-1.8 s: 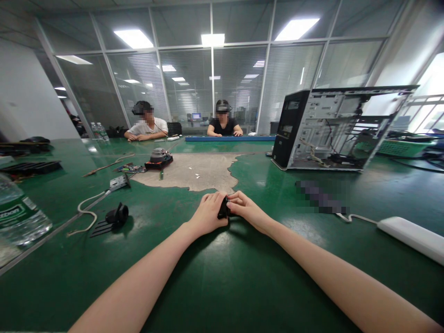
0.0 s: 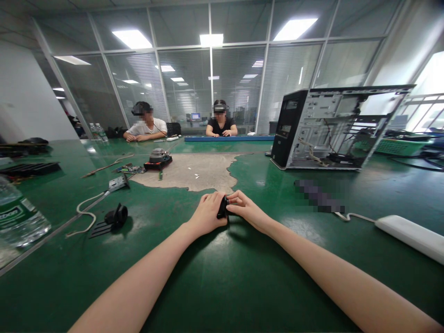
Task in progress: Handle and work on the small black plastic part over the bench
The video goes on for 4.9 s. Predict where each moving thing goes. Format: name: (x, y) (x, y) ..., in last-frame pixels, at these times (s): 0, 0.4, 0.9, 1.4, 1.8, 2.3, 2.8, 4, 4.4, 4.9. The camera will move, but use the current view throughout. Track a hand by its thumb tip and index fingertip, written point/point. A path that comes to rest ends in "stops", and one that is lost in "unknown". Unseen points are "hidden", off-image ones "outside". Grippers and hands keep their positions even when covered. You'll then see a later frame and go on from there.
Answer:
right hand: (229, 208)/(230, 201) (228, 205)/(227, 201) (228, 204)/(227, 199) (228, 205)/(228, 200) (227, 212)/(227, 200) (234, 199)/(235, 195) (224, 211)/(226, 202) (225, 208)/(225, 202) (225, 203)/(225, 199) (226, 204)/(226, 200)

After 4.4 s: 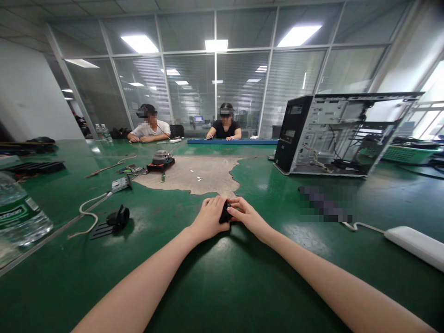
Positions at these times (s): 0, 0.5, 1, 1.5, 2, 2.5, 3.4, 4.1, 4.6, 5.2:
right hand: (228, 209)/(229, 204) (230, 210)/(229, 205) (230, 213)/(230, 204) (229, 213)/(229, 206) (230, 210)/(228, 204) (229, 210)/(228, 204) (229, 216)/(230, 205) (230, 213)/(231, 205) (230, 217)/(230, 205) (230, 218)/(230, 205)

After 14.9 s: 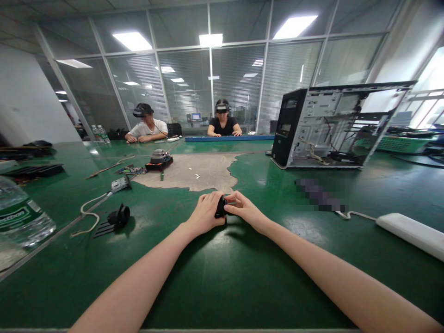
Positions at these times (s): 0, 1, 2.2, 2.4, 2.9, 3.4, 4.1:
right hand: (226, 208)/(228, 202) (226, 210)/(224, 199) (233, 201)/(234, 194) (229, 203)/(228, 198) (222, 211)/(224, 201) stops

